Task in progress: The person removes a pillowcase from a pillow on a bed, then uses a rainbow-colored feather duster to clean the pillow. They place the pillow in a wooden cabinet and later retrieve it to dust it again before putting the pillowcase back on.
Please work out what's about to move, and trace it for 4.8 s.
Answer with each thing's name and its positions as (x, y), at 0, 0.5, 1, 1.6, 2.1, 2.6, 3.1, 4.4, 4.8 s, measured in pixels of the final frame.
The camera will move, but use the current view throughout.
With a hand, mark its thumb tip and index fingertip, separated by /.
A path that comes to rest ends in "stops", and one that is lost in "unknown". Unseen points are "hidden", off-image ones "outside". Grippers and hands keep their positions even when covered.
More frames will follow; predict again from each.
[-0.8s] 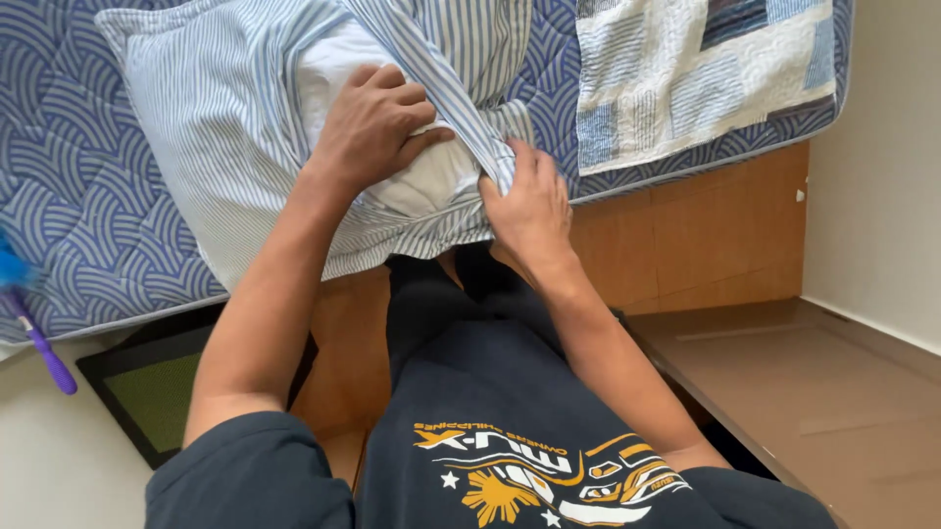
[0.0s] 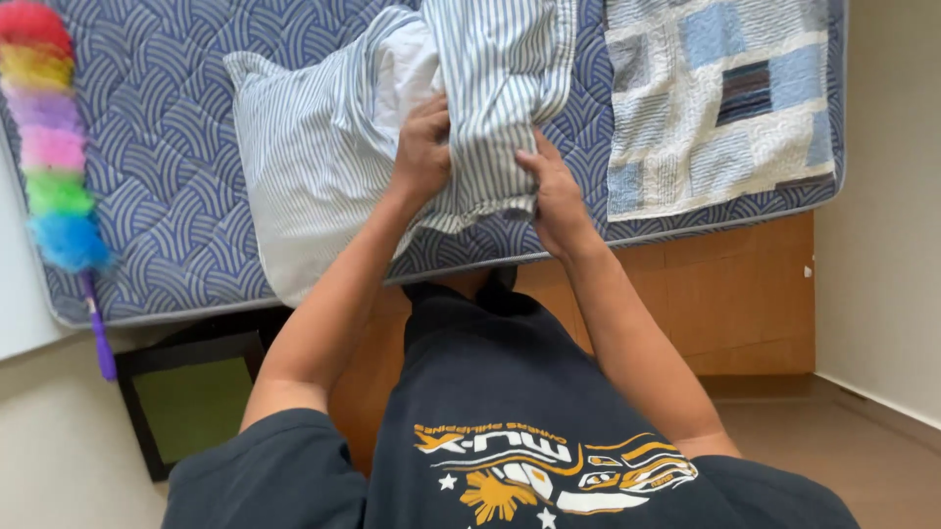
blue-and-white striped pillowcase: (375, 140) (355, 124) (364, 160) (333, 149) (329, 187) (358, 175) (341, 165) (342, 170) (340, 175)
white pillow: (409, 103) (387, 99) (369, 112) (374, 128) (365, 170) (403, 166) (428, 187) (450, 185) (444, 186)
left hand: (464, 138)/(465, 125) (441, 179)/(459, 142) (413, 156)/(421, 127) (392, 162)/(362, 164) (408, 228)/(390, 237) (452, 243)/(447, 241) (424, 174)/(416, 152) (446, 179)/(441, 167) (434, 202)/(431, 199)
right hand: (521, 156)/(512, 126) (454, 144)/(479, 110) (546, 192)/(554, 178) (457, 164)/(469, 181) (441, 154)/(473, 129) (472, 139)/(504, 94) (491, 119)/(491, 108) (517, 86)/(509, 56) (488, 109)/(480, 92)

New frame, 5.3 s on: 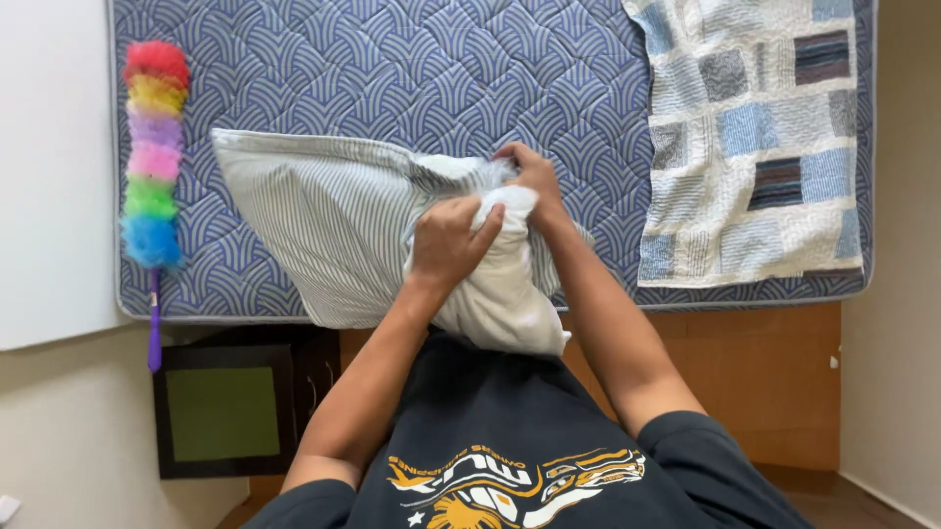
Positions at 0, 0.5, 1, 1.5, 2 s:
blue-and-white striped pillowcase: (382, 223) (369, 214) (367, 216) (420, 179) (385, 195)
white pillow: (482, 257) (476, 221) (452, 220) (563, 192) (553, 215)
left hand: (509, 213)/(476, 222) (466, 137)/(455, 158) (327, 298)/(350, 306) (334, 201)/(369, 192) (238, 206)/(261, 197)
right hand: (505, 171)/(509, 149) (511, 227)/(517, 202) (505, 179)/(497, 179) (624, 207)/(604, 208) (639, 249)/(636, 230)

